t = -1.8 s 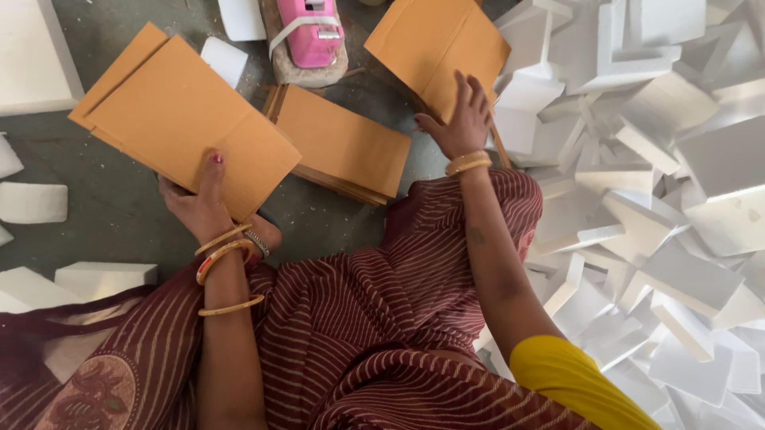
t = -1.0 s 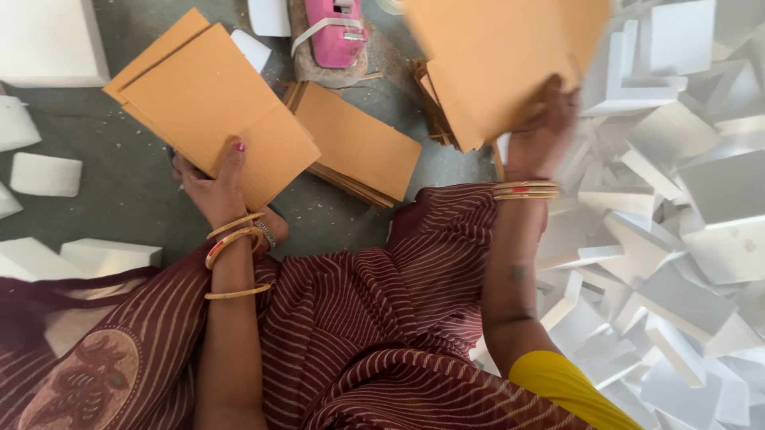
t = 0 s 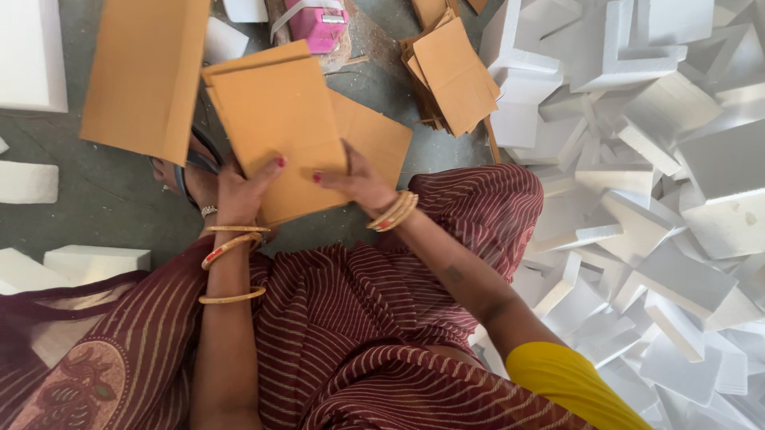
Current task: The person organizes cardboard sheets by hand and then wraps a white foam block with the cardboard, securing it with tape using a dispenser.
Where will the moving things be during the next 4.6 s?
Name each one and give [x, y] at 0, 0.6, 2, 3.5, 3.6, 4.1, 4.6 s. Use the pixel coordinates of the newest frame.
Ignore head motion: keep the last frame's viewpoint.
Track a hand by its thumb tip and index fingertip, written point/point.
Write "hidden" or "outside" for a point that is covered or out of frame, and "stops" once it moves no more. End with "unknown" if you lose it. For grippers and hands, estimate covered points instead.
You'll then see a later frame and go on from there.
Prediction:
bunch of short brown cardboard sheets: [279, 131] [454, 56] [449, 78] stops
large creased brown cardboard sheet: [146, 72] [146, 72] [184, 37] [298, 142] [289, 130] [297, 87] [282, 101]
left hand: [282, 160]/[269, 142] [218, 137]/[206, 130] [89, 110]/[82, 106] [292, 157]/[308, 129] [277, 150]/[291, 120] [246, 127]/[234, 98] [270, 130]/[272, 112]
right hand: [317, 181]/[320, 138] [483, 75]/[484, 56] [276, 83]/[275, 73] [341, 144]/[330, 129] [335, 153]/[323, 136] [389, 116]/[411, 74] [474, 108]/[477, 90]

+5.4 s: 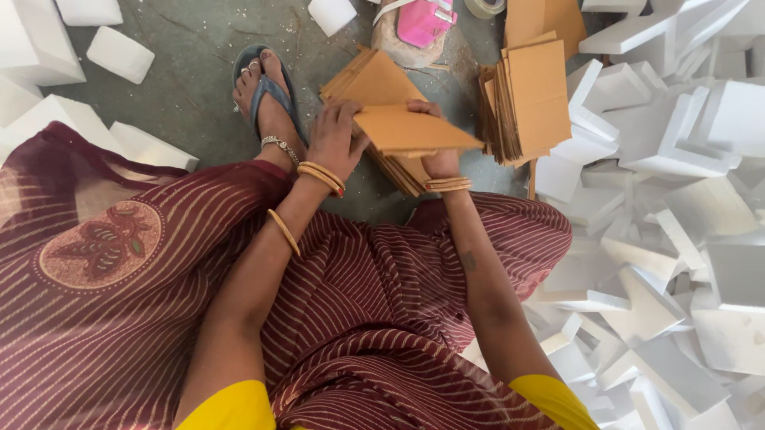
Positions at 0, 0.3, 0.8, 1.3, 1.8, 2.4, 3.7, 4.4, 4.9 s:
large creased brown cardboard sheet: [412, 129] [404, 83] [402, 121] hidden hidden hidden hidden hidden hidden
stack of long brown cardboard sheets: [380, 102] [380, 102] [386, 121] [384, 95] [397, 127] [405, 146] [356, 107] stops
left hand: [369, 132]/[360, 103] [373, 132]/[364, 126] [396, 175]/[372, 160] [395, 157]/[354, 109] [371, 145]/[353, 93] [366, 153]/[359, 112] [344, 151]/[332, 130] [302, 104]/[297, 87] [299, 86]/[295, 70]
right hand: [411, 125]/[412, 107] [421, 130]/[420, 109] [412, 133]/[433, 102] [408, 146]/[426, 100] [438, 121]/[411, 110] [395, 156]/[405, 130] [444, 142]/[474, 117] unknown

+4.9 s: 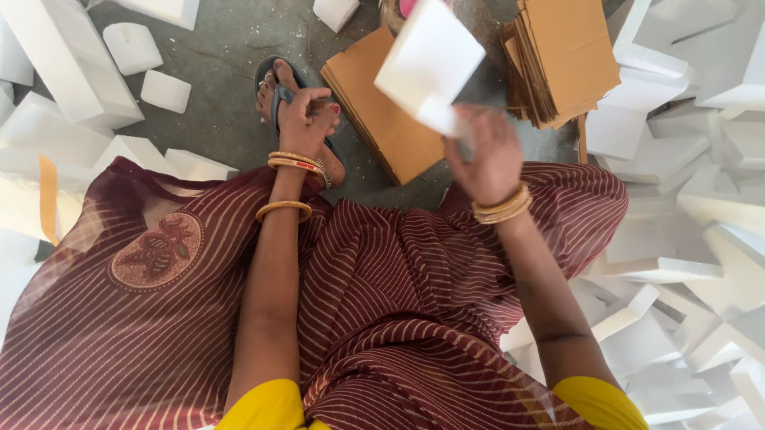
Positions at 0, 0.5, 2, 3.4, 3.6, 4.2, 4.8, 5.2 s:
white L-shaped foam block: [428, 66] [399, 123] [398, 124] [389, 123] [393, 119] [387, 123] [403, 116] [401, 114]
long brown cardboard sheet: [392, 107] [378, 69] [423, 95] [417, 104] [409, 100] [415, 98] [415, 79] [419, 72]
left hand: [333, 108]/[328, 94] [350, 69]/[341, 51] [372, 110]/[337, 82] [373, 96]/[379, 64] [377, 99]/[378, 72] [372, 102]/[371, 74] [383, 100]/[381, 62] [385, 100]/[379, 68]
right hand: [452, 129]/[460, 107] [427, 168]/[403, 140] [430, 155]/[437, 127] [414, 143]/[427, 127] [433, 128]/[452, 105] [423, 141]/[428, 135] [440, 120]/[475, 95] [413, 122]/[433, 99]

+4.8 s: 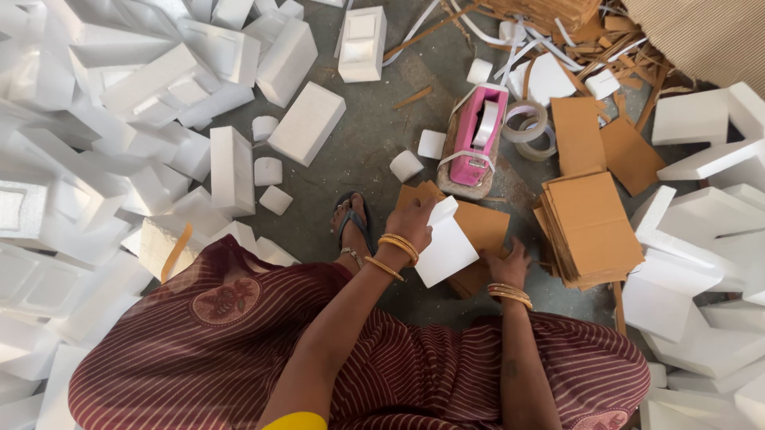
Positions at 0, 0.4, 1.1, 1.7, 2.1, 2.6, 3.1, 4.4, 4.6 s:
white L-shaped foam block: [443, 244] [444, 242] [440, 211] [454, 233] [444, 243] [444, 250] stops
long brown cardboard sheet: [469, 223] [472, 215] [494, 208] [480, 218] [449, 230] [445, 234] [443, 230] [447, 224] [453, 224]
left hand: [430, 230]/[431, 204] [430, 230]/[428, 208] [422, 228]/[406, 215] [434, 227]/[420, 203] [432, 227]/[438, 207] [446, 216]/[458, 205] [444, 228]/[455, 210] [454, 221]/[450, 194] [460, 228]/[450, 208]
right hand: [481, 255]/[514, 240] [454, 251]/[474, 237] [461, 230]/[480, 213] [472, 242]/[486, 238] [449, 258]/[479, 236] [457, 253]/[498, 220] [451, 234]/[470, 213] [478, 220]/[473, 210] [476, 218]/[472, 209]

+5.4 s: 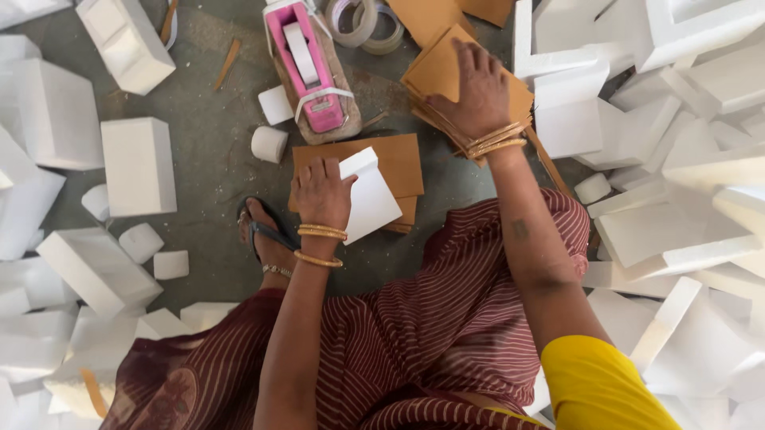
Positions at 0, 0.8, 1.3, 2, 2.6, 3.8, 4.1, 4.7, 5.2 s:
white L-shaped foam block: [366, 195] [369, 192] [346, 220] [337, 217] [344, 158] [344, 174] [346, 174] [346, 171] [348, 167]
long brown cardboard sheet: [380, 165] [380, 165] [380, 165] [380, 165] [380, 165] [344, 154] [346, 152] [344, 151] [340, 151]
short creased brown cardboard sheet: [464, 84] [452, 58] [356, 177] [359, 178] [358, 200] stops
left hand: [354, 180]/[333, 167] [358, 176]/[338, 163] [343, 164]/[332, 154] [337, 165]/[334, 147] [344, 180]/[342, 152] [354, 188]/[318, 176] [355, 185]/[321, 179] [344, 189]/[324, 175] [347, 188]/[322, 176]
right hand: [428, 102]/[459, 41] [431, 103]/[475, 36] [356, 223]/[378, 141] [372, 191]/[370, 153] [365, 188]/[364, 170] [358, 188]/[358, 151] [361, 187]/[361, 154] [359, 184]/[362, 157] [362, 180]/[362, 156]

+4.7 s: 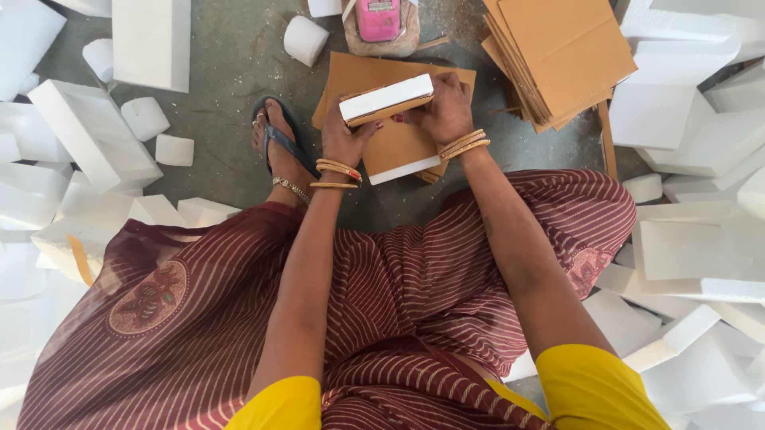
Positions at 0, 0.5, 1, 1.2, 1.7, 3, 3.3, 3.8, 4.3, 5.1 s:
white L-shaped foam block: [387, 100] [390, 97] [395, 97] [403, 92] [405, 93] [393, 98] [383, 83] [385, 79] [385, 76] [392, 65]
long brown cardboard sheet: [390, 76] [379, 75] [388, 67] [390, 68] [392, 64] [327, 68] [339, 48] [335, 46] [349, 76] [363, 79]
short creased brown cardboard sheet: [396, 137] [398, 136] [401, 135] [404, 136] [407, 135] [391, 138] [384, 125] stops
left hand: [380, 121]/[362, 99] [383, 120]/[360, 100] [381, 121]/[364, 85] [389, 117]/[372, 88] [390, 120]/[375, 92] [382, 121]/[371, 86] [362, 98]/[350, 77] [364, 97]/[358, 75] [365, 96]/[356, 73] [367, 92]/[365, 61]
right hand: [398, 119]/[409, 89] [402, 116]/[409, 87] [404, 114]/[411, 87] [407, 113]/[411, 82] [413, 110]/[413, 70] [400, 111]/[412, 75] [387, 97]/[401, 63] [404, 92]/[400, 60] outside/[382, 0] [392, 92]/[413, 91]

